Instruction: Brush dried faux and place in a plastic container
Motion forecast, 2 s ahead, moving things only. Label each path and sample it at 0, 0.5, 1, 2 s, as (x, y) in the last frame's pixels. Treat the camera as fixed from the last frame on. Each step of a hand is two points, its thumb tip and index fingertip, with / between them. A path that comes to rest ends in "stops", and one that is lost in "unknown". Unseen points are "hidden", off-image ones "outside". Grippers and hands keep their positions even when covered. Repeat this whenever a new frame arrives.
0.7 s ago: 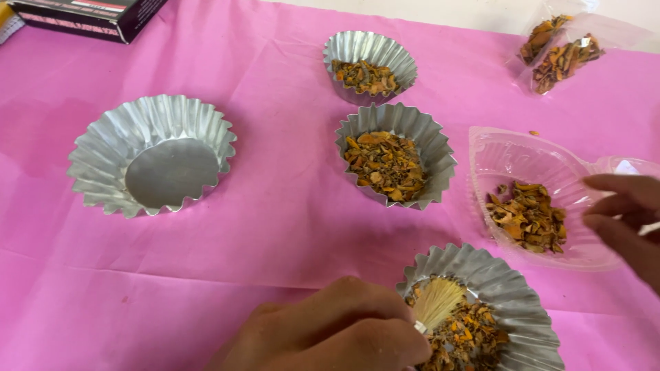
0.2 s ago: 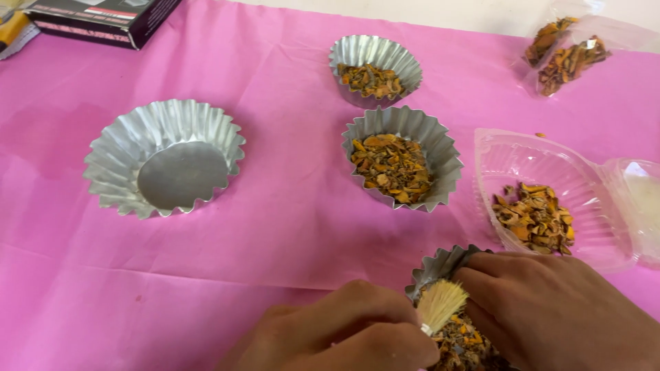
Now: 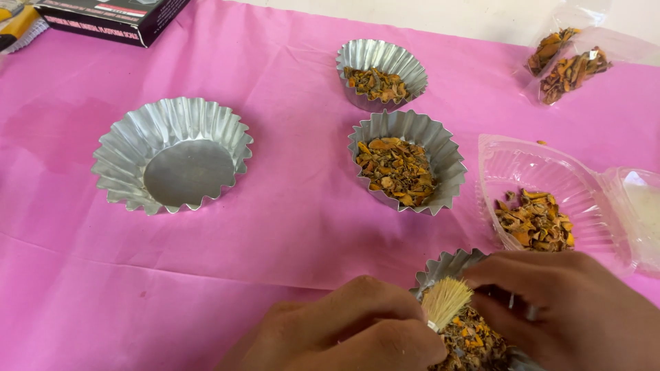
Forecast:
small yellow brush with pale bristles: (438, 314) (454, 315) (469, 327) (451, 326)
left hand: (414, 360)/(429, 368) (438, 363)/(449, 364) (409, 359)/(425, 351) (431, 360)/outside
right hand: (468, 304)/(466, 295) (486, 313)/(479, 287) (516, 312)/(510, 283) (596, 226)/(603, 193)

